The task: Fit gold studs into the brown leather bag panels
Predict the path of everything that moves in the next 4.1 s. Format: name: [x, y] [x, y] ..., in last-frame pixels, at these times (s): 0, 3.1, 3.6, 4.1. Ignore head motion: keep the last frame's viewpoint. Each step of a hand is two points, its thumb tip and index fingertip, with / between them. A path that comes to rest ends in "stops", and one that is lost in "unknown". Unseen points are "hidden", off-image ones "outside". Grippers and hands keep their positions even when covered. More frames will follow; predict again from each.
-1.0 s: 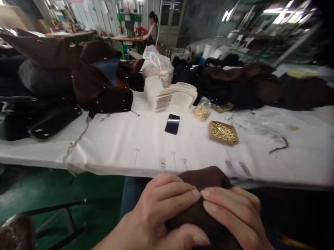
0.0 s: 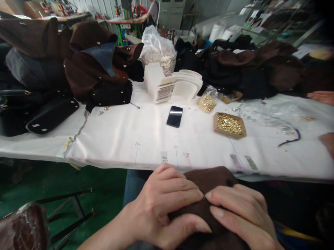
brown leather bag panel with blue lining: [206, 205] hidden [290, 218] [258, 225]
small gold stud: hidden hidden [265, 174] [250, 188]
left hand: [220, 242]/[213, 202] [256, 115]/[248, 120] [284, 180]/[264, 174] [252, 191]/[253, 185]

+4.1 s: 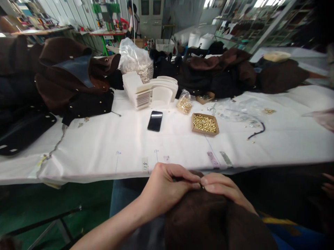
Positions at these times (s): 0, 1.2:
brown leather bag panel with blue lining: [206, 221] [222, 230]
left hand: [204, 188]/[204, 182] [201, 212]/[218, 214]

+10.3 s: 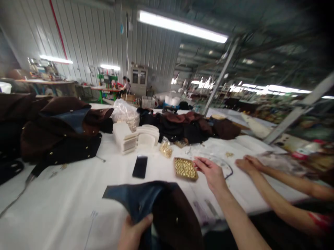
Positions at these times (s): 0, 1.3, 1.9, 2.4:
right hand: [194, 160]/[194, 158] [151, 233]/[145, 241] [160, 221]/[152, 225] [145, 222]/[142, 223]

